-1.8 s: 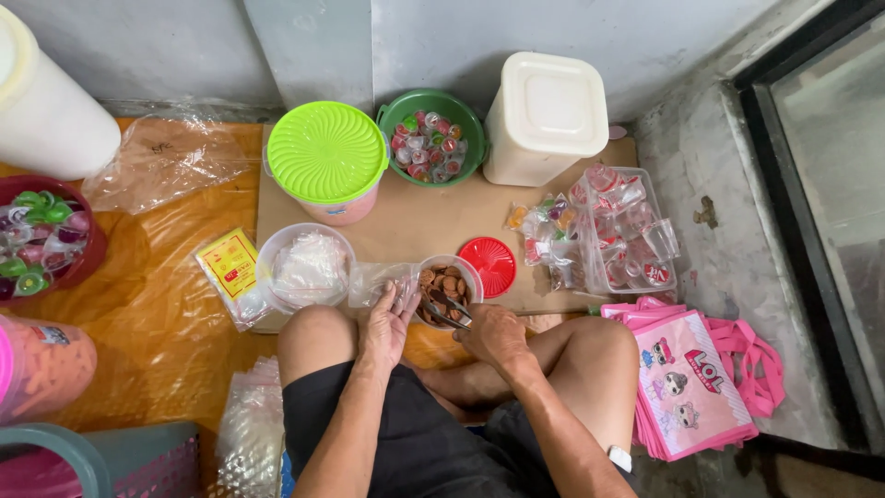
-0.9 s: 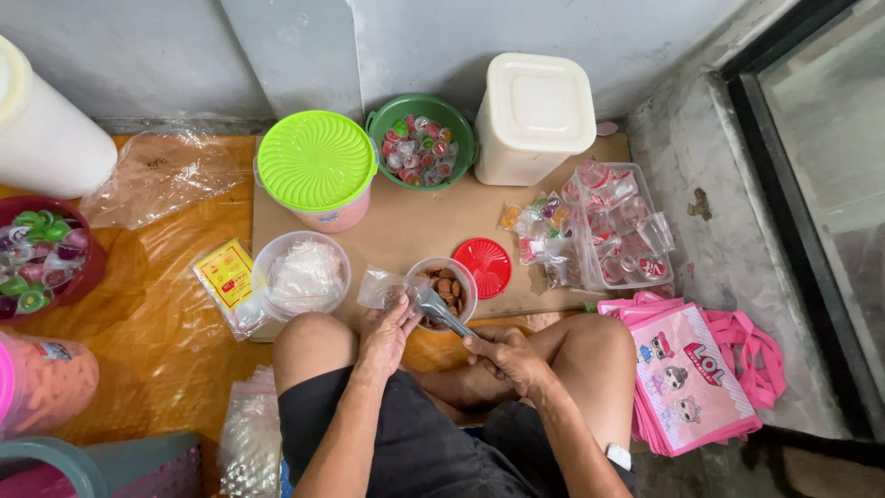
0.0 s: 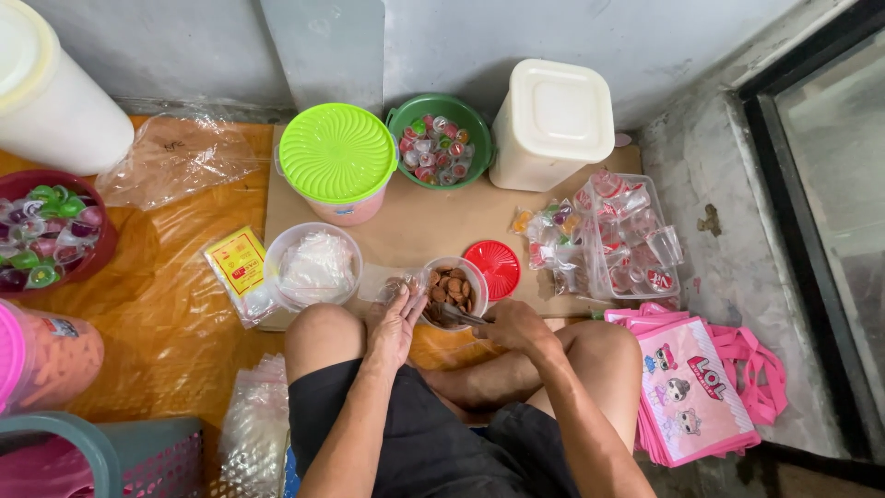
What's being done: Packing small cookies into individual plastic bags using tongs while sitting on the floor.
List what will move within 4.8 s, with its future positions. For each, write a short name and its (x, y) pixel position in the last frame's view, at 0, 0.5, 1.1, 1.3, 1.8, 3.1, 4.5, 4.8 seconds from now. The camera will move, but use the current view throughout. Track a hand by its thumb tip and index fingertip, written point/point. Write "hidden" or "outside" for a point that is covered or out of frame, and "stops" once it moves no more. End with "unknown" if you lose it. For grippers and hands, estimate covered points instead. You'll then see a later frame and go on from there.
metal tongs: (467, 318) (482, 321) (473, 308) (487, 310) (454, 314) (458, 308) (467, 329) (476, 329)
small clear plastic bag: (391, 286) (396, 283) (393, 285) (391, 286) (391, 285) (392, 285) (400, 287) (419, 309)
left hand: (405, 286)/(406, 285) (412, 284)/(407, 282) (398, 285)/(403, 283) (394, 285)/(401, 280) (398, 285)/(404, 284) (398, 284)/(408, 286) (403, 293)/(407, 291) (422, 318)/(430, 312)
right hand: (474, 332)/(483, 323) (502, 339)/(499, 338) (485, 332)/(489, 316) (495, 333)/(502, 316) (462, 331)/(470, 321) (468, 324)/(470, 309) (463, 353)/(490, 303) (468, 329)/(477, 315)

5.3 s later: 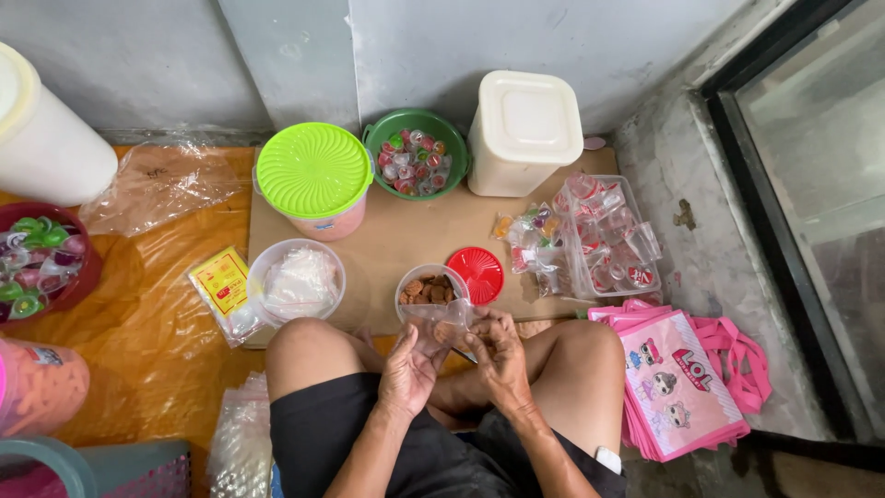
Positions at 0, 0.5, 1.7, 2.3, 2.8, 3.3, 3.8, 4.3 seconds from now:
small clear plastic bag: (440, 329) (457, 343) (440, 351) (437, 349) (435, 352) (437, 357) stops
left hand: (412, 329)/(420, 321) (453, 358)/(451, 343) (450, 350)/(437, 336) (450, 350)/(439, 334) (450, 351)/(432, 333) (448, 358)/(437, 342) (437, 352)/(423, 340) (424, 344)/(420, 335)

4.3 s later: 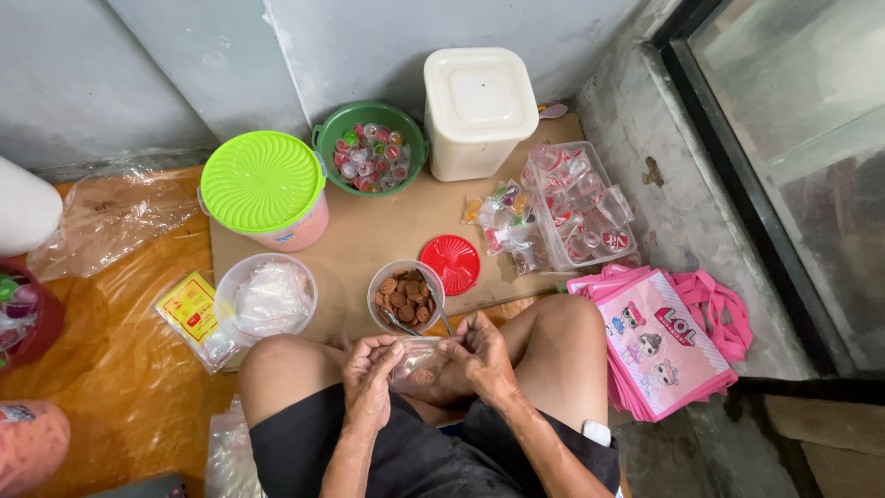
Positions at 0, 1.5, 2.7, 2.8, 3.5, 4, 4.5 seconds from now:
small clear plastic bag: (419, 362) (424, 363) (512, 257) stops
left hand: (397, 350)/(393, 341) (407, 344)/(409, 346) (343, 325)/(338, 312) (345, 325)/(339, 312) (253, 296)/(254, 284) (260, 300)/(269, 290) (373, 342)/(356, 332)
right hand: (444, 347)/(460, 338) (444, 341)/(438, 344) (552, 229)/(542, 236) (554, 231)/(548, 229) (499, 314)/(505, 295) (494, 320)/(499, 300) (412, 351)/(414, 339)

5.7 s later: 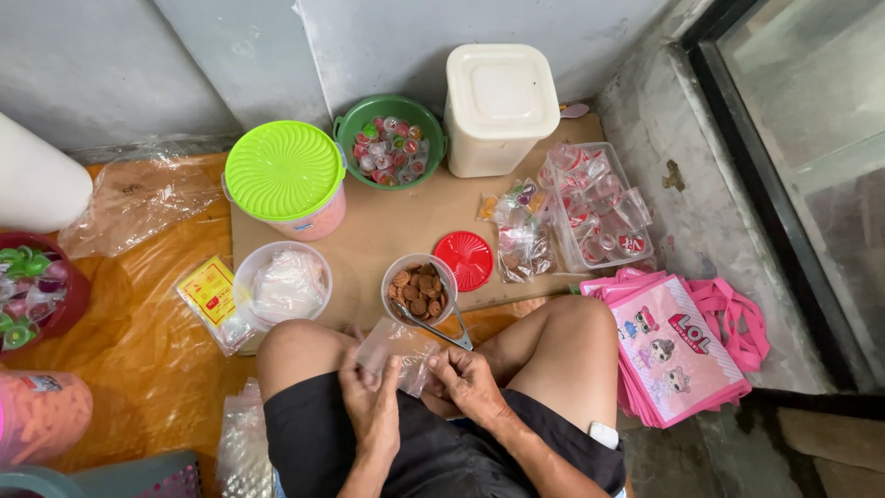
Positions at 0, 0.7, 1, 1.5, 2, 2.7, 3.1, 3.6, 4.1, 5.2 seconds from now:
metal tongs: (444, 322) (444, 322) (444, 322) (444, 322) (438, 310) (443, 292) (449, 326) (438, 312) (447, 295) (420, 330)
small clear plastic bag: (398, 357) (417, 369) (409, 368) (378, 363) (347, 318) (356, 309) stops
left hand: (399, 365)/(360, 342) (412, 382)/(402, 375) (400, 376)/(390, 367) (389, 354)/(398, 337) (353, 305)/(358, 304) (355, 292)/(369, 296) (348, 292)/(361, 294) (346, 294)/(359, 298) (343, 288)/(358, 296) (350, 293)/(370, 288)
right hand: (433, 362)/(434, 378) (424, 379)/(426, 384) (424, 383)/(427, 380) (416, 360)/(419, 356) (457, 312)/(465, 298) (460, 309)/(462, 298) (457, 348)/(461, 332) (449, 338)/(452, 317) (450, 322)/(466, 312) (437, 349)/(432, 345)

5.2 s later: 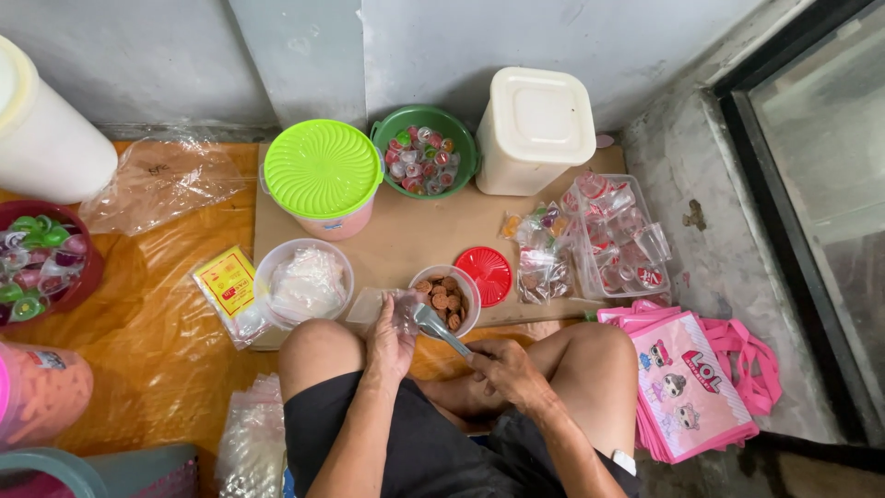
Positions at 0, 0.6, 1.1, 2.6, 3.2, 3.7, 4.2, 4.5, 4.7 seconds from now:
metal tongs: (451, 339) (469, 319) (468, 310) (453, 304) (449, 311) (453, 308) (450, 307) (474, 330) (471, 343)
left hand: (386, 295)/(405, 292) (379, 294)/(389, 291) (376, 292)/(389, 295) (375, 293)/(387, 294) (370, 291)/(388, 292) (371, 293)/(390, 289) (373, 293)/(386, 293) (376, 295)/(394, 291) (379, 296)/(403, 290)
right hand: (472, 359)/(464, 355) (488, 338)/(490, 326) (498, 336)/(496, 331) (462, 322)/(467, 319) (462, 325)/(468, 319) (463, 320)/(470, 323) (461, 321)/(463, 317) (492, 347)/(490, 342) (492, 358)/(483, 355)

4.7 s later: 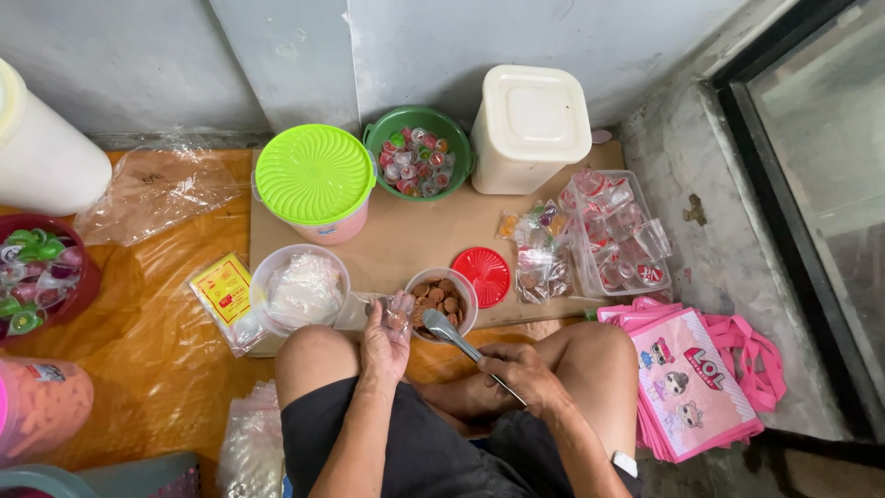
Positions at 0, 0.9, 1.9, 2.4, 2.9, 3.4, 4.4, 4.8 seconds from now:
small clear plastic bag: (376, 311) (398, 346) (490, 388) (477, 375) (469, 365) (467, 368) (463, 369) (460, 365)
left hand: (373, 301)/(397, 294) (387, 336)/(405, 325) (466, 389)/(477, 369) (466, 368)/(469, 363) (469, 370)/(461, 347) (467, 373)/(456, 354) (464, 377)/(453, 357) (448, 363)/(431, 346)
right hand: (486, 363)/(478, 358) (454, 359)/(467, 341) (513, 358)/(508, 359) (496, 356)/(498, 343) (488, 362)/(495, 352) (482, 369)/(487, 359) (479, 371)/(488, 362) (483, 365)/(498, 358)

